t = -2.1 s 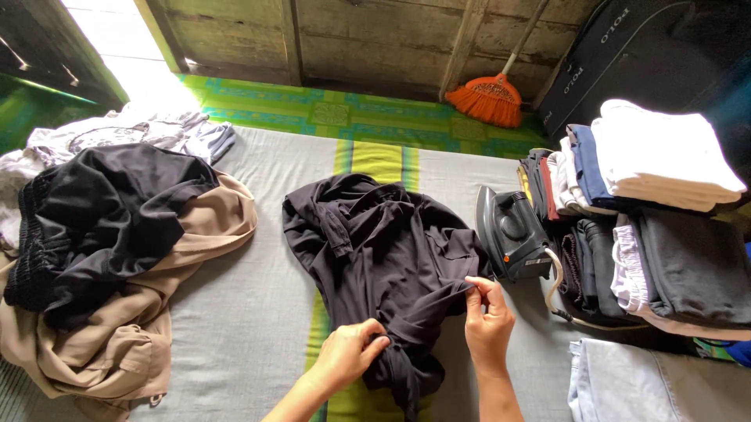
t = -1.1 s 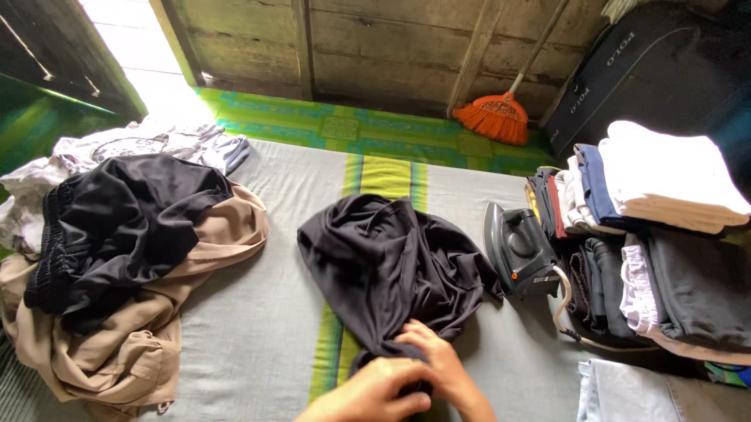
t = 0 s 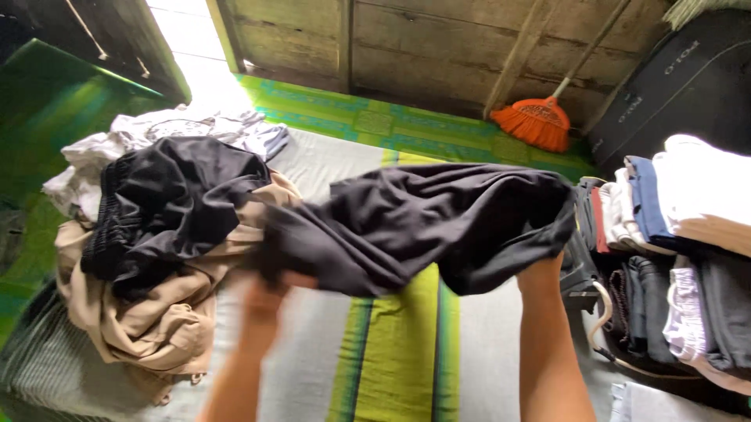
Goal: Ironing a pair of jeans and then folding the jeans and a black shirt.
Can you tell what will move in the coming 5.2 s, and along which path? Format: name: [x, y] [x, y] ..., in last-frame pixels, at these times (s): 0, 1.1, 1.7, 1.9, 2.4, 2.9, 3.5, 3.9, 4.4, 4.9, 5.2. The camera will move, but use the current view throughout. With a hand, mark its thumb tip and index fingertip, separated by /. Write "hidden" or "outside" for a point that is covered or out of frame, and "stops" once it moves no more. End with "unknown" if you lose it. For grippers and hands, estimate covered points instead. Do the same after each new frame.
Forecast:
black shirt: [417, 225] [407, 260] [408, 257] [408, 258] [410, 258] [413, 267] [408, 275] [414, 277] [419, 278] [417, 278] [423, 291]
left hand: [276, 288]/[271, 271] [392, 325]/[389, 325] [388, 331]/[396, 327] [385, 332]/[396, 327] [376, 335]/[388, 331] [349, 328]/[362, 311] [358, 323]/[369, 313] [293, 295]/[307, 293] [390, 315]/[380, 295] [317, 272]/[316, 271] [269, 265]/[266, 258]
right hand: [531, 233]/[518, 225] [404, 351]/[406, 350] [392, 344]/[402, 334] [395, 341]/[403, 336] [389, 351]/[400, 347] [509, 333]/[501, 334] [409, 295]/[435, 265] [524, 285]/[515, 277] [456, 312]/[476, 283] [525, 293]/[525, 287] [603, 315]/[602, 314]

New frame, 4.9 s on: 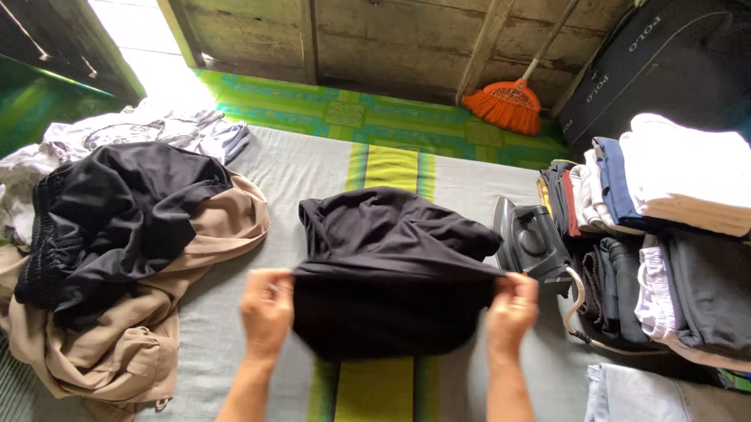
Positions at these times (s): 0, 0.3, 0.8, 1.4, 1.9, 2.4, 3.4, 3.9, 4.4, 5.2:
black shirt: [393, 275] [397, 292] [390, 309] [386, 310] [383, 318] [370, 321] [377, 317] stops
dark gray clothes iron: [530, 245] [530, 245] [530, 245] [530, 245] [530, 245] [530, 245] [526, 274] [553, 303] [600, 326] [609, 318]
left hand: [287, 276]/[286, 275] [229, 276]/[225, 268] [356, 335]/[355, 308] [351, 307]/[343, 281] [351, 291]/[370, 296] [275, 267]/[318, 271] [325, 303]/[316, 301] [323, 304]/[313, 304] stops
right hand: [504, 283]/[504, 276] [580, 303]/[580, 302] [449, 324]/[456, 314] [440, 312]/[438, 306] [429, 320]/[444, 312] [463, 340]/[452, 321] [540, 258]/[561, 258] [564, 306]/[585, 304] [614, 351]/[621, 353] [610, 334]/[615, 341]

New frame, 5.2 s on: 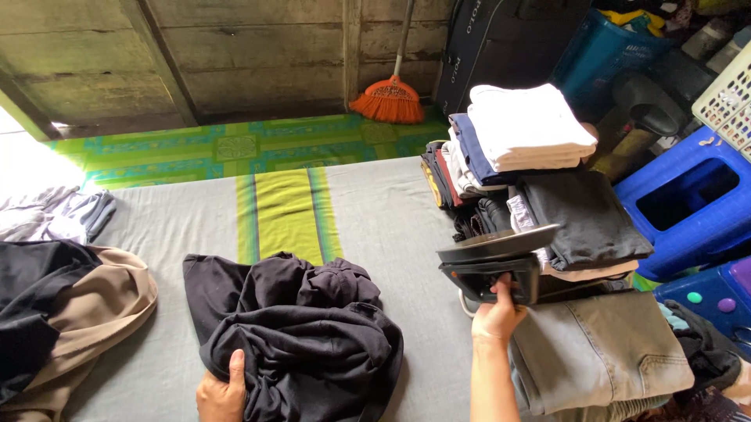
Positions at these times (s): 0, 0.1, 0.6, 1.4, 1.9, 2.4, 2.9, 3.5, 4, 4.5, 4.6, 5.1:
left hand: [239, 350]/[228, 352] [239, 350]/[228, 351] [238, 349]/[231, 352] [238, 346]/[231, 351] [236, 341]/[230, 348] [176, 329]/[219, 320] [244, 333]/[239, 324] [253, 312]/[256, 313] [203, 304]/[203, 298] [285, 348]/[275, 328] [284, 347]/[278, 332] [277, 350]/[277, 344]
right hand: [503, 278]/[508, 282] [498, 278]/[500, 283] [493, 281]/[493, 282] [493, 289]/[516, 286] [463, 305]/[498, 304] [331, 321]/[334, 313] [329, 290]/[331, 285] [331, 343]/[332, 318] [375, 302]/[365, 290] [321, 330]/[321, 307] [325, 327]/[325, 309] [333, 325]/[330, 313]

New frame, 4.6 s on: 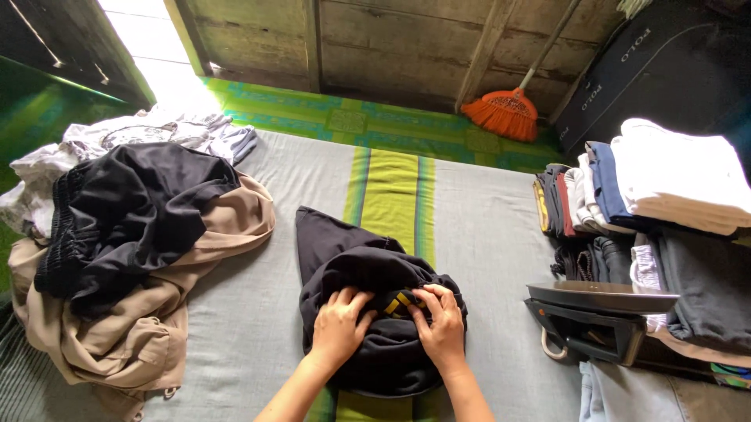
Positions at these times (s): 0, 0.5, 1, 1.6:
right hand: [411, 307]/[415, 292] [417, 309]/[419, 297] [417, 310]/[418, 297] [427, 308]/[431, 293]

